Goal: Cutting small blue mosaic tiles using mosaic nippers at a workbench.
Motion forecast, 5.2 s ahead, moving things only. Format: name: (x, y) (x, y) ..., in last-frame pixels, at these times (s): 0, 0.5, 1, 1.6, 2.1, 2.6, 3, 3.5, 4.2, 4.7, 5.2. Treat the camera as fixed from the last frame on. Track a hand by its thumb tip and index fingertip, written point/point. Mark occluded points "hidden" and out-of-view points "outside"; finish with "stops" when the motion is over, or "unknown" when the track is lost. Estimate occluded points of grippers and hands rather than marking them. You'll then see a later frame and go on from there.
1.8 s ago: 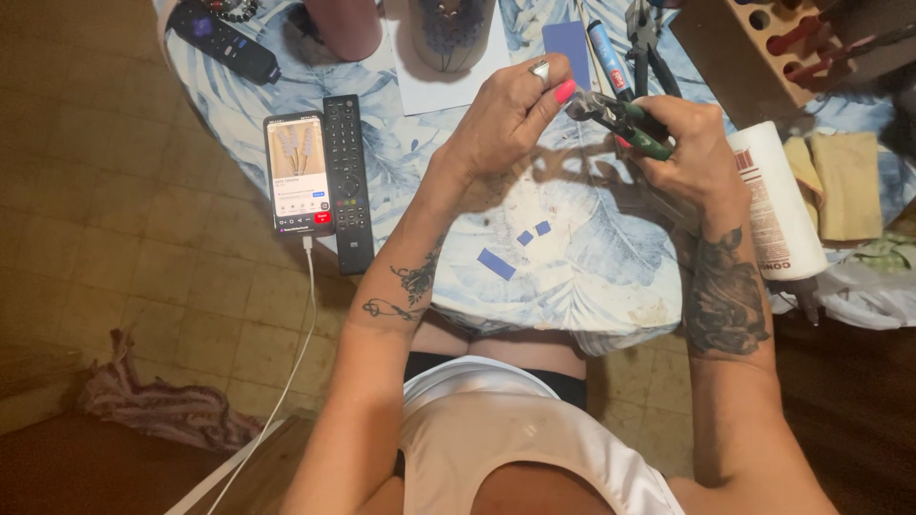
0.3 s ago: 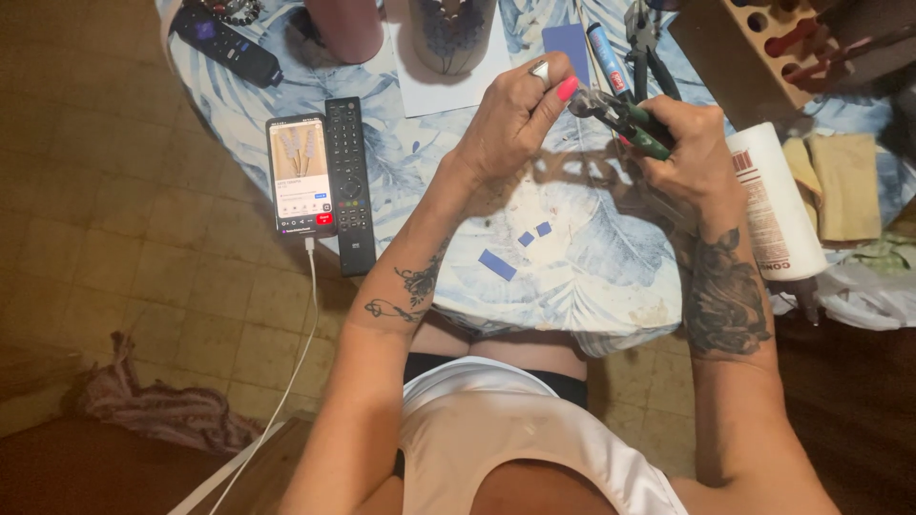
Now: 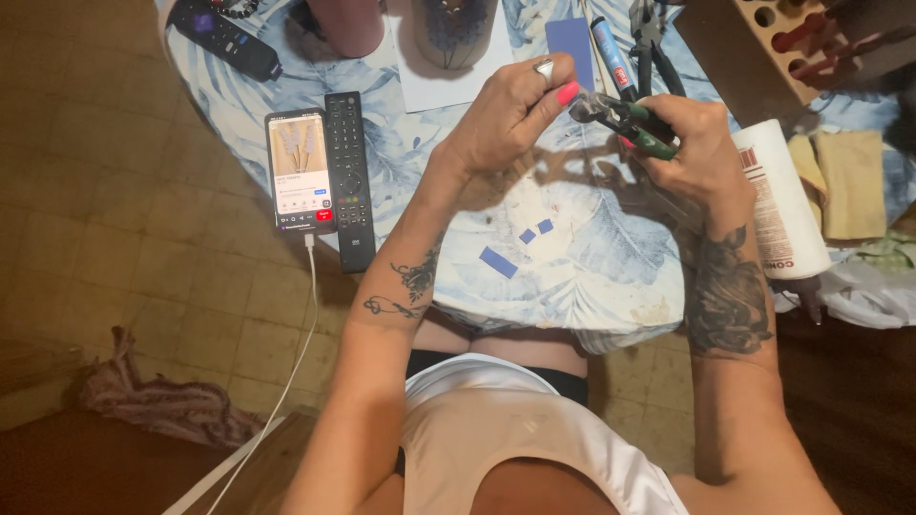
small blue mosaic tile piece: (580, 94) (579, 102) (574, 106) (588, 64) (599, 73) (595, 74) (595, 76) (599, 78) (594, 81) (587, 92) (587, 93)
left hand: (575, 87)/(544, 110) (573, 95)/(540, 111) (570, 99)/(541, 114) (582, 53)/(559, 90) (594, 64)/(589, 94) (586, 68)/(583, 100) (584, 68)/(581, 100) (594, 66)/(588, 96) (589, 69)/(586, 100) (583, 83)/(571, 107) (583, 81)/(574, 107)

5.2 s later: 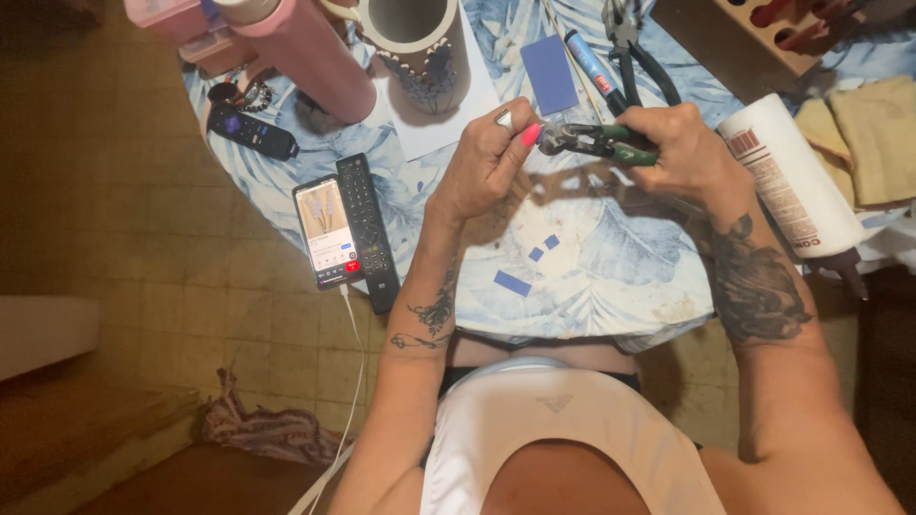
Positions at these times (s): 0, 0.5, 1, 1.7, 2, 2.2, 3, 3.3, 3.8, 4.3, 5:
left hand: (534, 125)/(535, 146) (537, 131)/(534, 149) (537, 134)/(532, 154) (541, 134)/(533, 152) (542, 135)/(517, 157) (542, 136)/(517, 158) (542, 138)/(517, 160) (539, 139)/(515, 161) (537, 142)/(521, 162) (537, 139)/(518, 162) (539, 139)/(512, 162)

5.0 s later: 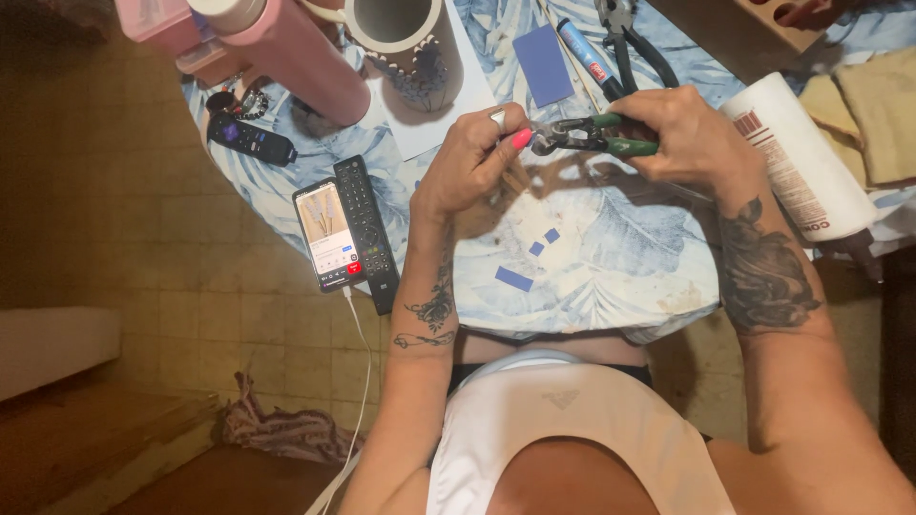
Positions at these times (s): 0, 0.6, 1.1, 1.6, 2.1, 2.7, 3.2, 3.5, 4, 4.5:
green-handled mosaic nippers: (591, 134) (629, 187) (617, 209) (612, 209) (660, 214) (574, 245) (569, 242) (570, 236) (575, 221) (566, 227)
small blue mosaic tile piece: (532, 134) (510, 194) (493, 236) (495, 220) (519, 231) (536, 254) hidden hidden hidden (489, 239)
left hand: (527, 132)/(502, 156) (514, 159)/(511, 178) (482, 246)/(496, 227) (483, 237)/(494, 205) (506, 247)/(512, 206) (535, 258)/(539, 213) (526, 253)/(548, 267) (513, 244)/(534, 255) (458, 232)/(480, 250) (476, 239)/(482, 260)
right hand: (626, 149)/(607, 124) (646, 231)/(668, 179) (599, 240)/(657, 198) (600, 239)/(659, 195) (636, 235)/(656, 217) (551, 256)/(563, 235) (542, 257)/(560, 227) (525, 257)/(543, 223) (584, 244)/(585, 225) (578, 250)/(580, 223)

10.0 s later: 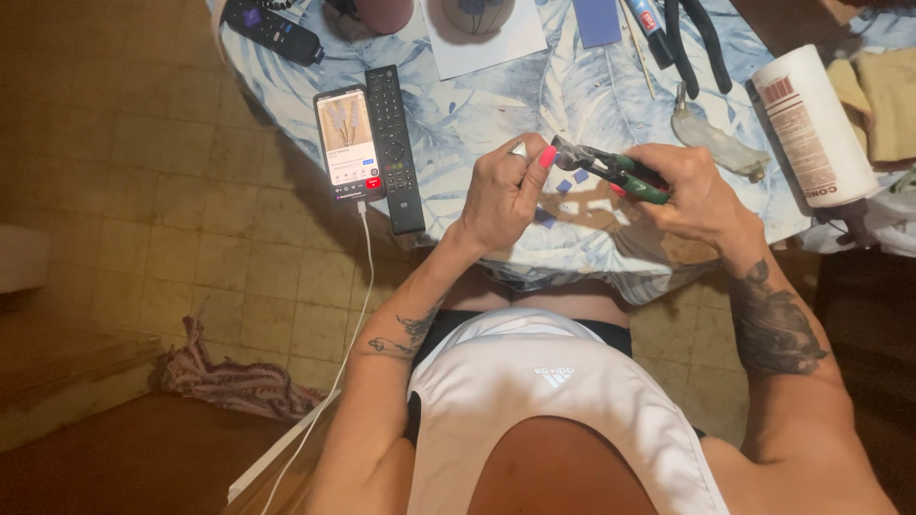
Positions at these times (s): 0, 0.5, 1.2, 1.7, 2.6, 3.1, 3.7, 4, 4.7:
green-handled mosaic nippers: (610, 167) (665, 29) (652, 49) (642, 54) (644, 52) (644, 52) (643, 53) (646, 55) (655, 32)
small blue mosaic tile piece: (557, 152) (615, 13) (615, 27) (606, 29) (606, 29) (609, 30) (611, 32) (613, 34) hidden
left hand: (547, 152)/(543, 181) (603, 12)/(569, 67) (605, 29)/(574, 71) (599, 23)/(587, 59) (601, 30)/(586, 57) (604, 26)/(586, 58) (607, 29)/(587, 61) (610, 31)/(590, 64) (604, 44)/(590, 73)
right hand: (619, 194)/(620, 167) (666, 58)/(664, 31) (653, 77)/(664, 63) (646, 87)/(659, 50) (655, 89)/(657, 46) (651, 88)/(658, 52) (647, 92)/(657, 58) (647, 90)/(659, 54) (650, 80)/(660, 54)

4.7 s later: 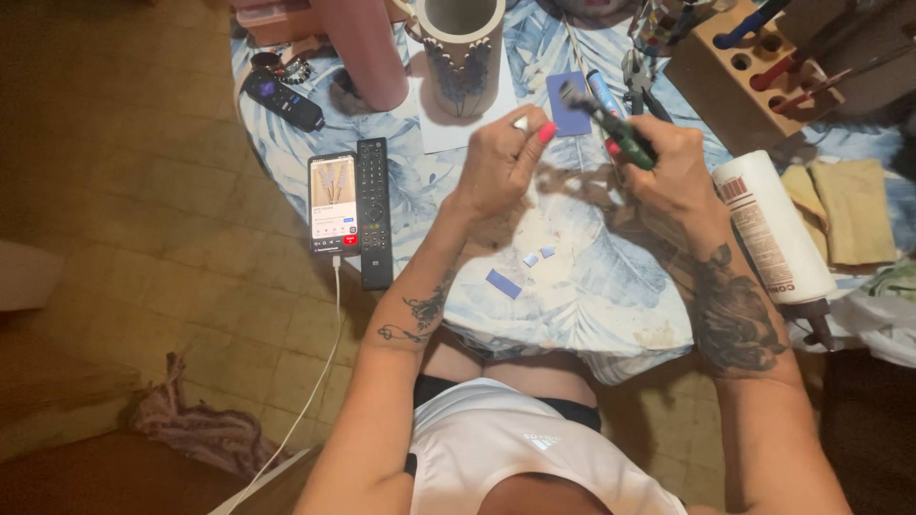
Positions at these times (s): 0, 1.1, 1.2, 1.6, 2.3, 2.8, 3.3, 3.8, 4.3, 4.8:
green-handled mosaic nippers: (611, 124) (619, 115) (616, 116) (636, 125) (629, 128) (614, 129) (582, 141) stops
small blue mosaic tile piece: hidden (536, 111) (539, 111) (558, 128) (588, 155) (571, 143) (551, 130) (531, 115) stops
left hand: (548, 130)/(539, 154) (515, 107)/(552, 126) (527, 110)/(548, 130) (578, 140)/(577, 167) (579, 149)/(561, 185) (572, 139)/(561, 172) (517, 110)/(503, 154) (522, 110)/(497, 149) (525, 114)/(499, 154) (522, 118)/(498, 161)
right hand: (608, 165)/(617, 143) (624, 148)/(629, 129) (621, 152)/(626, 132) (579, 171)/(601, 138) (586, 160)/(607, 135) (587, 162)/(603, 137) (589, 166)/(591, 146) (588, 170)/(589, 148) (591, 169)/(593, 155) (590, 168)/(592, 161)

